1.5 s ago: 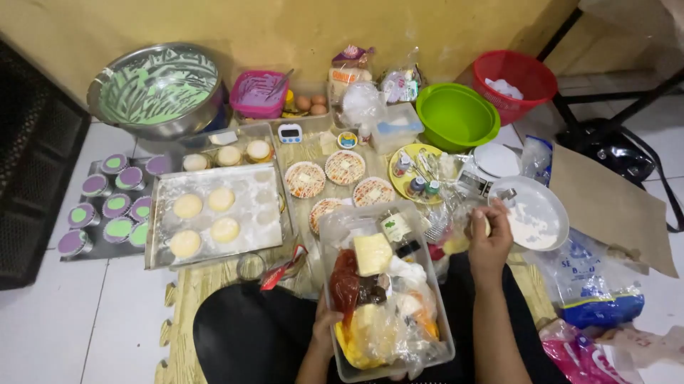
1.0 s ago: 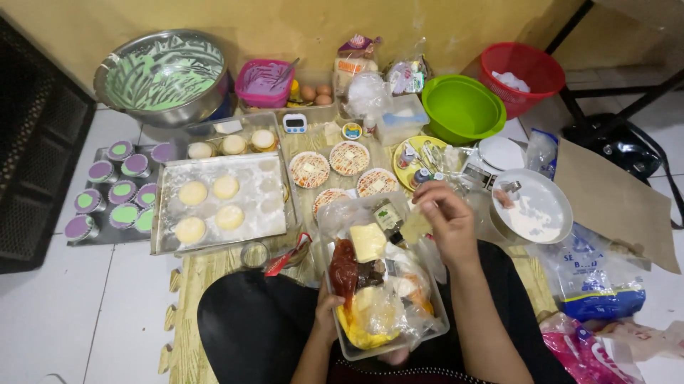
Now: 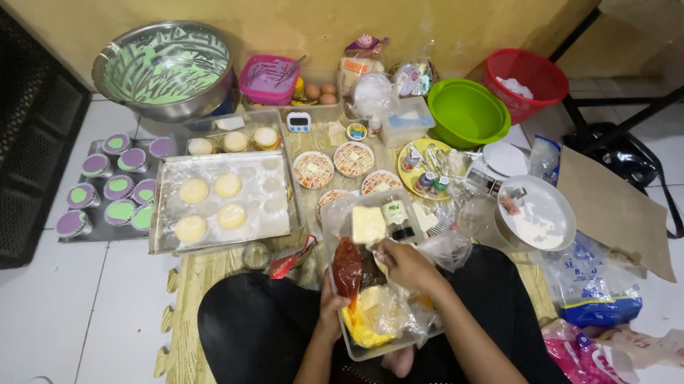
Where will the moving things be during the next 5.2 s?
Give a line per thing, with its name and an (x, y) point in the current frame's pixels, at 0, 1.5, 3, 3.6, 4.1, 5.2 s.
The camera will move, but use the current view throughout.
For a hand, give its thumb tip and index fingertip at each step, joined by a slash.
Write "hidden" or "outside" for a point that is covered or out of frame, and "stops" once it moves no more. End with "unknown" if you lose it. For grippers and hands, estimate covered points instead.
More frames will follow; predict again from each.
clear plastic tub of ingredients: (381, 274) (377, 269) (371, 262) (369, 265) (381, 268) (382, 272)
pale yellow piping bag: (379, 262) (365, 250) (360, 245) (359, 246) (369, 249) (371, 250)
orange sauce piping bag: (425, 302) (426, 293) (444, 214) (412, 227) hidden hidden
herb jar with black lid: (398, 220) (391, 215) (382, 209) (384, 209) (395, 218) (397, 221)
left hand: (347, 304)/(342, 261) (344, 302)/(340, 261) (340, 297)/(334, 258) (332, 297)/(334, 263) (343, 296)/(342, 256) (344, 295)/(342, 256)
right hand: (391, 266)/(375, 258) (387, 255)/(375, 247) (460, 211)/(456, 211) (413, 239)/(414, 236) (402, 244)/(399, 225) (400, 244)/(391, 229)

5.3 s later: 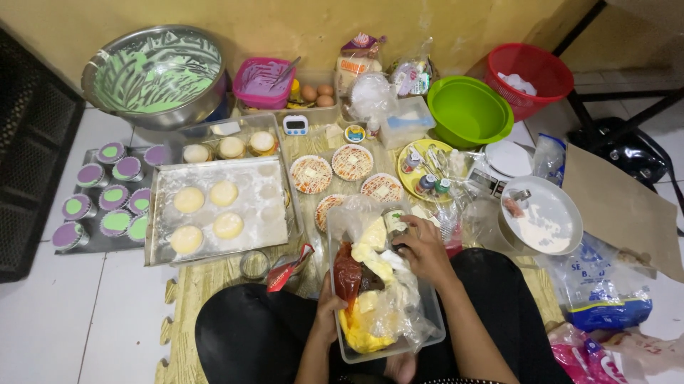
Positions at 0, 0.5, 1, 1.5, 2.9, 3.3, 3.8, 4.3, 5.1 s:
clear plastic tub of ingredients: (383, 282) (381, 281) (381, 281) (379, 278) (325, 204) (296, 204) (168, 269) (84, 348) (73, 328)
pale yellow piping bag: (371, 259) (368, 257) (369, 257) (367, 257) (314, 190) (279, 194) (139, 270) (47, 358) (44, 336)
herb jar with black lid: (397, 229) (398, 225) (391, 227) (450, 221) hidden (402, 216) stops
left hand: (344, 307)/(343, 266) (343, 308)/(341, 263) (344, 308)/(340, 263) (342, 308)/(340, 266) (300, 260)/(297, 223) (272, 265)/(265, 231) (166, 342)/(144, 313) outside (122, 350)/(105, 368)
right hand: (404, 250)/(393, 245) (408, 235)/(411, 220) (404, 240)/(391, 219) (435, 222)/(457, 210) (408, 234)/(419, 208) (413, 222)/(420, 211) (244, 302)/(247, 273) (150, 335)/(150, 335) (148, 313)/(147, 298)

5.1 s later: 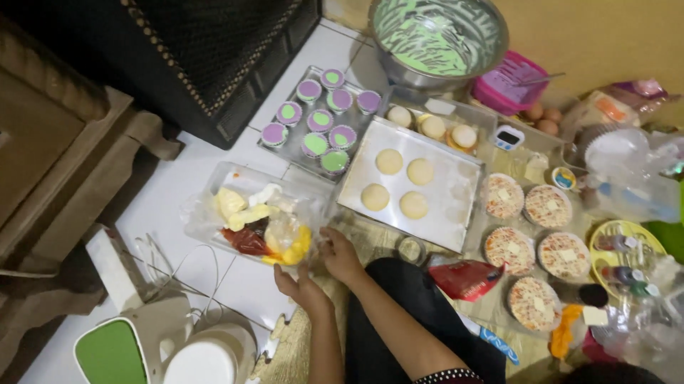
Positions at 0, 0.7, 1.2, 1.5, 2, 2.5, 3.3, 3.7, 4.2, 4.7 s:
orange sauce piping bag: (563, 330) (563, 330) (563, 330) (563, 330) (563, 330) (563, 330) (563, 321) (597, 329) (560, 321) (549, 315)
red bolognese sauce pouch: (465, 279) (458, 276) (470, 274) (423, 257) (260, 233) (270, 233) stops
left hand: (301, 264)/(274, 266) (440, 308)/(446, 280) (464, 275)/(468, 270) (401, 262)/(400, 248) (301, 234)/(267, 255) (450, 258)/(427, 239) (500, 298)/(496, 286) (547, 345)/(548, 330) (548, 343)/(549, 346) (540, 337)/(541, 346)
right hand: (323, 242)/(322, 227) (487, 321)/(479, 304) (488, 274)/(491, 274) (456, 260)/(462, 257) (381, 266)/(379, 253) (474, 279)/(472, 269) (567, 322)/(563, 322) (602, 332)/(603, 338) (573, 324)/(570, 311) (557, 319)/(554, 301)

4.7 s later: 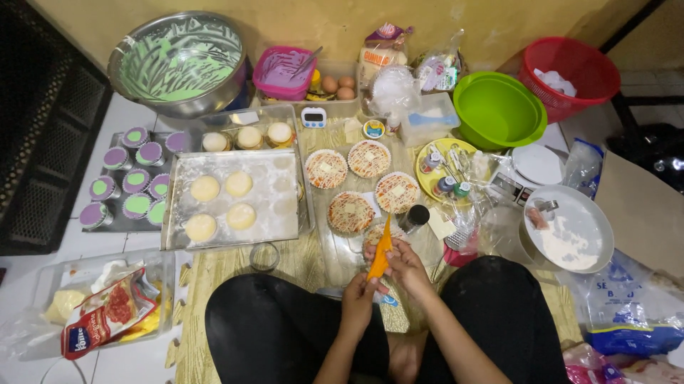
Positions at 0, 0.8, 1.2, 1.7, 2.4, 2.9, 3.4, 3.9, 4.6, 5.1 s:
orange sauce piping bag: (381, 255) (372, 254) (377, 256) (368, 258) (376, 251) (383, 244) (388, 238) (402, 239) (399, 249) (406, 246)
left hand: (375, 278)/(380, 286) (362, 276)/(357, 280) (364, 277)/(367, 279) (360, 280)/(360, 284) (375, 283)/(379, 271) (380, 287)/(385, 288) (393, 297)/(397, 298) (403, 317)/(409, 301) (323, 243)/(327, 240) (321, 243)/(326, 239)
right hand: (386, 254)/(383, 240) (374, 260)/(372, 246) (367, 269)/(359, 255) (358, 273)/(350, 256) (377, 266)/(363, 254) (389, 252)/(386, 260) (394, 247)/(402, 262) (398, 265)/(385, 231) (397, 255)/(395, 247) (398, 251)/(402, 245)

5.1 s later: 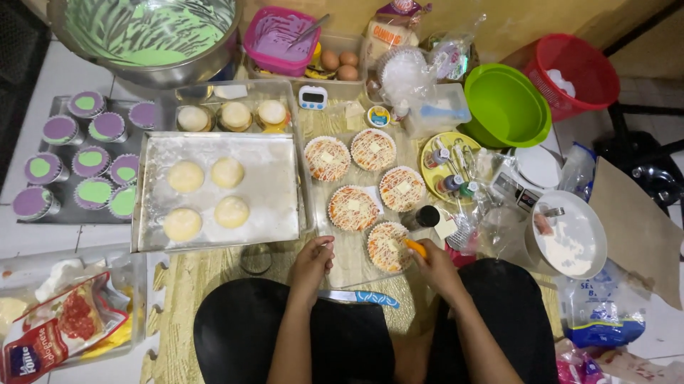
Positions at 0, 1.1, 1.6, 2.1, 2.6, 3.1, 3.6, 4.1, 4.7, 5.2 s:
orange sauce piping bag: (417, 249) (391, 245) (409, 234) (390, 254) (413, 239) (391, 256) (413, 247) (411, 256) (398, 272) (409, 267)
right hand: (408, 254)/(410, 246) (389, 251)/(392, 246) (405, 237)/(410, 233) (386, 260)/(391, 257) (410, 245)/(414, 245) (395, 268)/(397, 259) (411, 258)/(416, 257) (412, 266)/(415, 266) (403, 277)/(405, 284) (410, 276)/(416, 280)

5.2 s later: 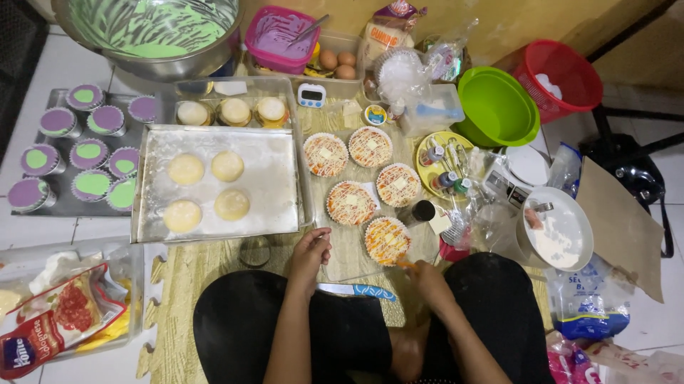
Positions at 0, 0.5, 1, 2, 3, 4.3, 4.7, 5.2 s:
orange sauce piping bag: (404, 261) (381, 218) (363, 197) (346, 202) (347, 208) (361, 223) (376, 213) (411, 206)
right hand: (406, 270)/(411, 275) (384, 209)/(380, 225) (356, 197)/(364, 202) (341, 209)/(350, 212) (348, 217)/(354, 220) (364, 231)/(367, 234) (376, 220)/(384, 225) (419, 197)/(400, 204)

